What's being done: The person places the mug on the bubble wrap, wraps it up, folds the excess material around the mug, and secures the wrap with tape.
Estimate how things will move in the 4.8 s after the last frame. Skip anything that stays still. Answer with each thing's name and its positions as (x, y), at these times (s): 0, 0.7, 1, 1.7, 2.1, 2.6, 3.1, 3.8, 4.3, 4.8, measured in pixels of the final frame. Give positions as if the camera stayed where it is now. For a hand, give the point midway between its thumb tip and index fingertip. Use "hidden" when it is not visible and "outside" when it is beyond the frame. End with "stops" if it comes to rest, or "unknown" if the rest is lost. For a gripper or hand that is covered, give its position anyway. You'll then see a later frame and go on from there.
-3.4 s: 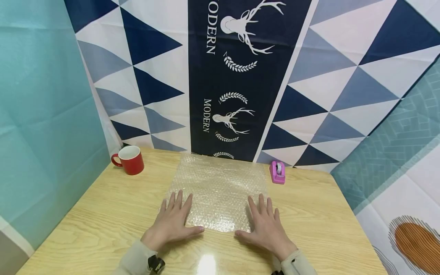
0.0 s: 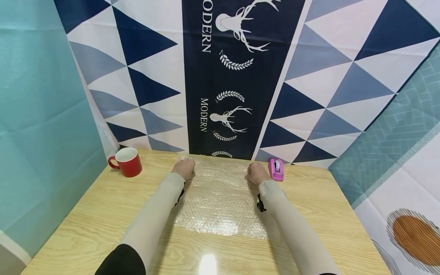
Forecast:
clear bubble wrap sheet: (219, 195) (219, 199) (219, 202) (219, 209) (219, 215) (219, 223) stops
left hand: (201, 175) (198, 178) (198, 178) (196, 181) (197, 186) (197, 191) (196, 194) (200, 193) (199, 193) (203, 194)
right hand: (254, 177) (255, 181) (256, 184) (257, 190) (259, 195) (261, 201) (261, 204) (259, 202) (257, 199) (257, 197)

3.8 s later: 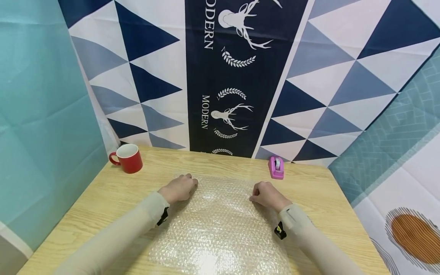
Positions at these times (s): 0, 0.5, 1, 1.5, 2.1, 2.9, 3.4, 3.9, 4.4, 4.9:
red mug: (129, 158) (129, 158) (129, 158) (129, 158) (129, 158) (133, 158) (133, 157) (134, 158) (135, 160) (155, 163)
left hand: (201, 190) (200, 190) (203, 191) (201, 184) (168, 145) (138, 152) (138, 150) (140, 155) (143, 157) (161, 160)

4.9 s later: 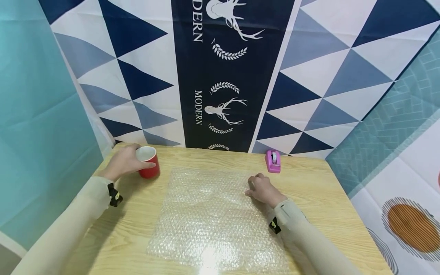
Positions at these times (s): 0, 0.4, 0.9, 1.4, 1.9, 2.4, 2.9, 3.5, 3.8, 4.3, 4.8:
red mug: (147, 162) (172, 168) (194, 177) (209, 183) (218, 189) stops
left hand: (155, 158) (180, 163) (204, 173) (219, 180) (228, 186) (229, 187) (228, 186) (226, 187) (226, 189) (223, 186) (202, 181)

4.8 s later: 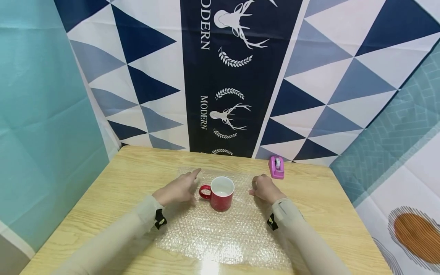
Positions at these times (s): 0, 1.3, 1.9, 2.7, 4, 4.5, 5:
left hand: (206, 184) (190, 165) (189, 165) (189, 170) (188, 169) (188, 166) (190, 164)

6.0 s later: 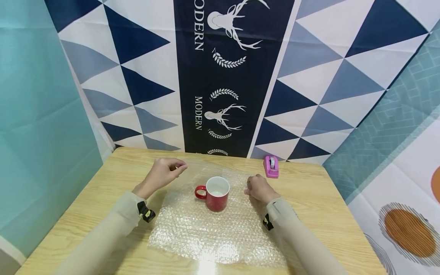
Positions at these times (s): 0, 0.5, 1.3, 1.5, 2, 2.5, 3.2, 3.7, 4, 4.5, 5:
left hand: (193, 167) (197, 169) (211, 174) (213, 177) (219, 185) (226, 192) (226, 199) (226, 185) (221, 181) stops
right hand: (254, 191) (254, 191) (254, 190) (254, 190) (254, 191) (254, 190) (254, 191) (254, 191) (254, 191) (254, 191) (259, 180)

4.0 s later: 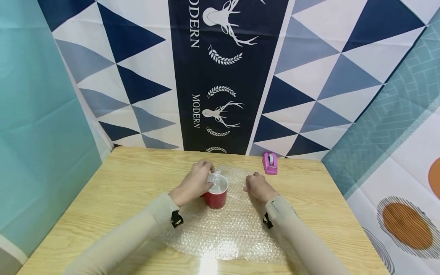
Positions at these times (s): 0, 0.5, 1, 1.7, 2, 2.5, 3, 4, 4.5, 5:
right hand: (253, 189) (253, 188) (258, 178) (266, 173) (267, 173) (267, 175) (267, 174) (270, 171) (267, 165) (258, 166)

